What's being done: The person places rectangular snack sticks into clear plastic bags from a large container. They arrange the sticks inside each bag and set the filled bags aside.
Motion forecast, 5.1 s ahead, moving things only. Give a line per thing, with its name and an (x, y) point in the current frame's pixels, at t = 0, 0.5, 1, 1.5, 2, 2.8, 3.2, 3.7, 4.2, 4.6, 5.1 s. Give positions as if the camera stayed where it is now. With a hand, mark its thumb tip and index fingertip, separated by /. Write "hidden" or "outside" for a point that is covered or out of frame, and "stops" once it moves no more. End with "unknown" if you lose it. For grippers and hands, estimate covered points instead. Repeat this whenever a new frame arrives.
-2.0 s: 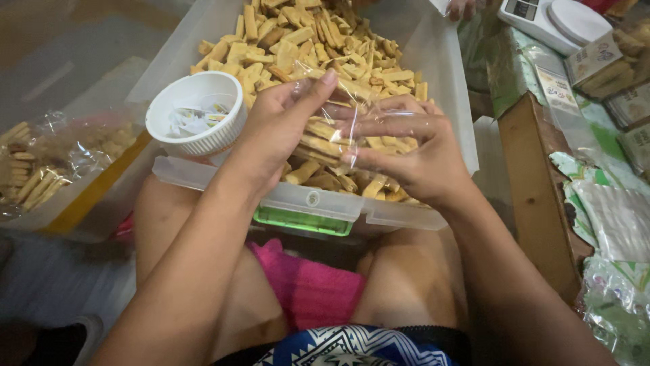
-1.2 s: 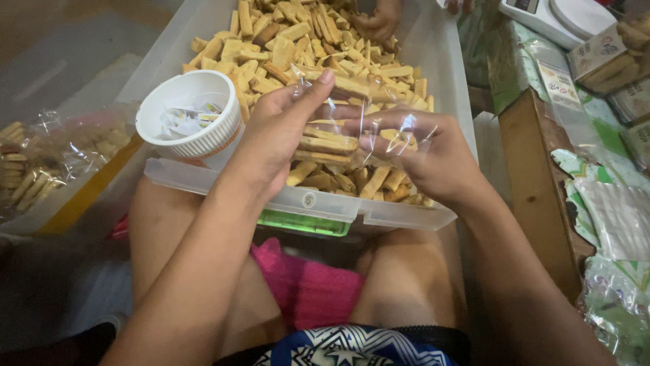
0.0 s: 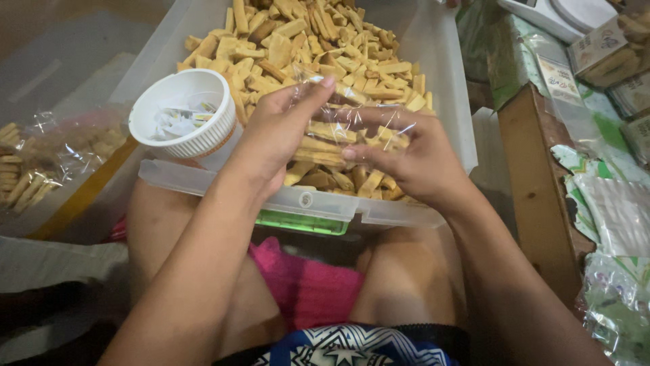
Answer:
left hand: (328, 82)/(337, 92) (322, 77)/(338, 89) (320, 78)/(336, 88) (320, 77)/(338, 87) (325, 76)/(339, 87) (321, 77)/(338, 84) (322, 77)/(334, 89) (323, 77)/(338, 87) (322, 76)/(340, 86) (319, 69)/(333, 78) (314, 70)/(328, 78)
right hand: (345, 156)/(342, 117) (354, 154)/(355, 105) (355, 157)/(352, 120) (361, 152)/(354, 119) (352, 152)/(347, 128) (358, 151)/(353, 109) (355, 149)/(340, 121) (366, 150)/(358, 118) (351, 170)/(342, 143) (384, 122)/(385, 103) (371, 134)/(377, 88)

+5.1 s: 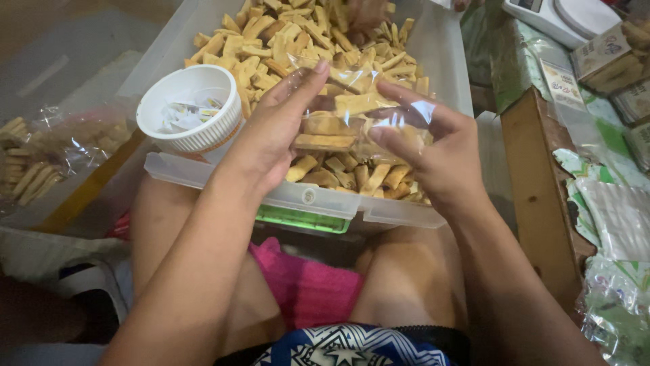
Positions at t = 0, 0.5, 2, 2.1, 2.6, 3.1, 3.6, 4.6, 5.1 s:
left hand: (322, 68)/(335, 77) (326, 68)/(343, 79) (320, 70)/(336, 83) (320, 72)/(337, 81) (321, 75)/(336, 91) (325, 73)/(334, 93) (327, 73)/(334, 89) (325, 72)/(339, 87) (343, 78)/(348, 87)
right hand: (377, 133)/(384, 87) (364, 135)/(378, 89) (367, 138)/(367, 108) (363, 141)/(361, 116) (353, 145)/(352, 126) (345, 151)/(341, 126) (350, 149)/(342, 126) (363, 115)/(369, 100) (375, 106)/(389, 94)

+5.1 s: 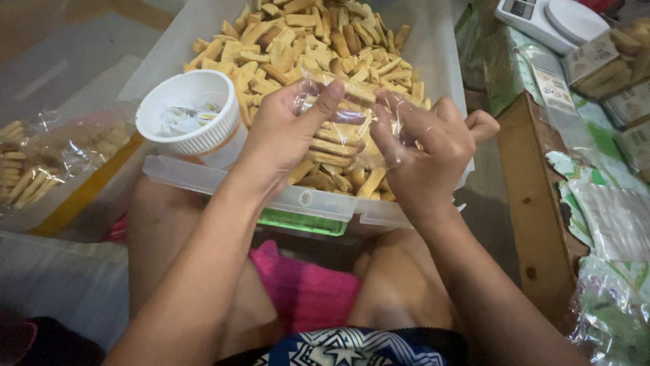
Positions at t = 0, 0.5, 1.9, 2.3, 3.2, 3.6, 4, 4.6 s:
clear plastic bag of snack sticks: (347, 122) (347, 123) (343, 107) (342, 105) (345, 107) (346, 110) (347, 114) (349, 121)
golden snack stick: hidden hidden hidden hidden (410, 98) (358, 103) (352, 102) (340, 94)
left hand: (342, 86)/(346, 93) (340, 86)/(350, 98) (315, 70)/(324, 76) (314, 68)/(324, 80) (316, 68)/(329, 79) (318, 74)/(331, 84) (329, 79)/(341, 86) (339, 91)/(349, 95)
right hand: (374, 113)/(386, 101) (373, 108)/(384, 93) (410, 84)/(406, 68) (374, 147)/(368, 115) (442, 105)/(447, 86) (383, 116)/(397, 102) (376, 116)/(392, 98) (372, 120)/(382, 103)

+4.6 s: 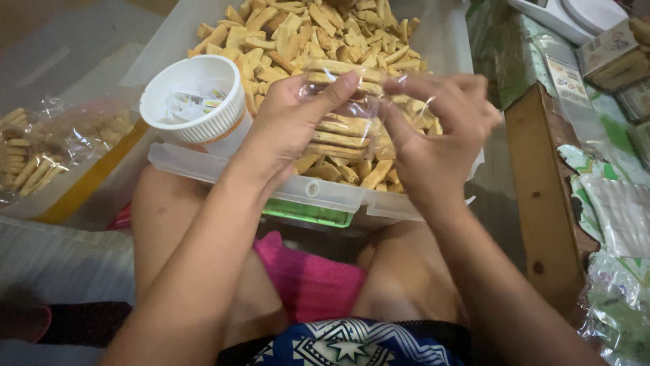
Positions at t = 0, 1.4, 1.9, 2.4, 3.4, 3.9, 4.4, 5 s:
clear plastic bag of snack sticks: (355, 110) (345, 87) (348, 87) (353, 98) (353, 101) (356, 101) (349, 90) (344, 82)
golden snack stick: hidden (397, 155) (424, 87) (363, 88) (347, 86) hidden hidden hidden
left hand: (347, 77)/(356, 83) (311, 45)/(324, 57) (315, 41)/(326, 62) (329, 59)/(340, 73) (342, 67)/(351, 76) (344, 73)/(355, 81) (324, 61)/(336, 67) (312, 56)/(324, 58)
right hand: (380, 109)/(390, 91) (403, 169)/(406, 149) (453, 101)/(446, 78) (387, 109)/(399, 90) (363, 104)/(380, 97) (387, 98)/(401, 85) (366, 139)/(378, 125) (387, 146)/(391, 111)

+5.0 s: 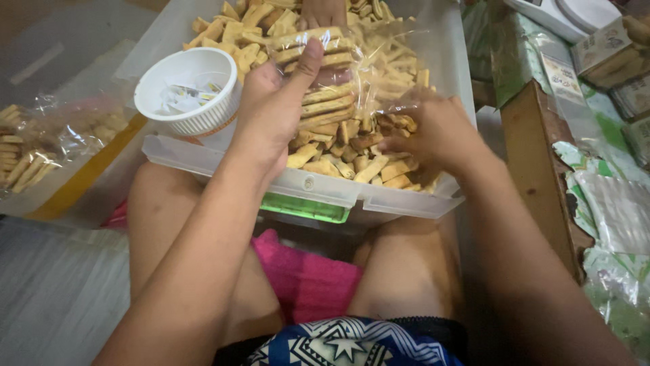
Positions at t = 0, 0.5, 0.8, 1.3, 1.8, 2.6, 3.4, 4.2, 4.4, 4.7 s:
clear plastic bag of snack sticks: (345, 75) (341, 75) (345, 78) (347, 88) (340, 73) (340, 74) (349, 98) (344, 76) stops
golden snack stick: hidden (441, 64) (379, 81) (343, 75) hidden hidden hidden hidden hidden hidden
golden snack stick: hidden hidden hidden hidden hidden hidden hidden (401, 128) (400, 95) hidden
left hand: (313, 48)/(325, 51) (313, 45)/(328, 52) (322, 49)/(333, 62) (331, 57)/(344, 67) (320, 47)/(331, 51) (310, 44)/(322, 46) (349, 71)/(357, 72) (318, 41)/(329, 57) (318, 43)/(332, 59) (314, 45)/(330, 56)
right hand: (388, 141)/(391, 106) (477, 57)/(471, 52) (416, 88)/(405, 67) (377, 98)/(383, 88) (418, 72)/(414, 73) (429, 86)/(427, 81) (389, 98)/(393, 77) (423, 114)/(419, 115) (414, 90)/(425, 82) (408, 78)/(413, 70)

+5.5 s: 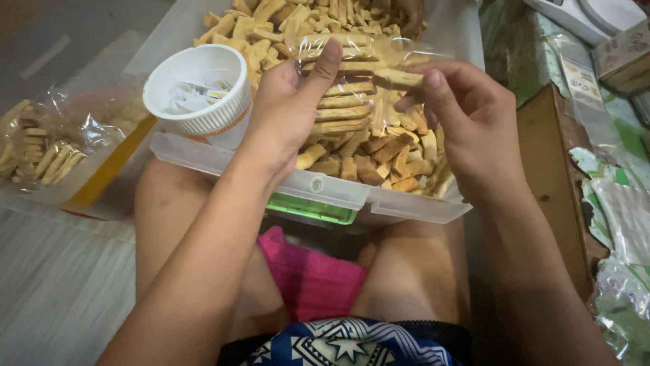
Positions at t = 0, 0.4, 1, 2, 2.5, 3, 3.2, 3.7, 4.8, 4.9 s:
clear plastic bag of snack sticks: (353, 83) (359, 91) (364, 87) (357, 81) (344, 67) (355, 94) (370, 75) (348, 80) (369, 97) (371, 101)
golden snack stick: (400, 78) (376, 89) (372, 82) hidden hidden hidden hidden hidden hidden hidden
left hand: (333, 46)/(349, 61) (339, 56)/(354, 76) (340, 45)/(357, 70) (330, 43)/(341, 60) (332, 56)/(341, 48) (355, 95)/(349, 73) (345, 98)/(339, 78) (348, 83)/(342, 69) (367, 101)/(364, 78) (371, 103)/(369, 80)
right hand: (428, 74)/(414, 72) (409, 88)/(400, 79) (408, 91)/(411, 81) (435, 105)/(439, 80) (436, 72)/(430, 59) unknown

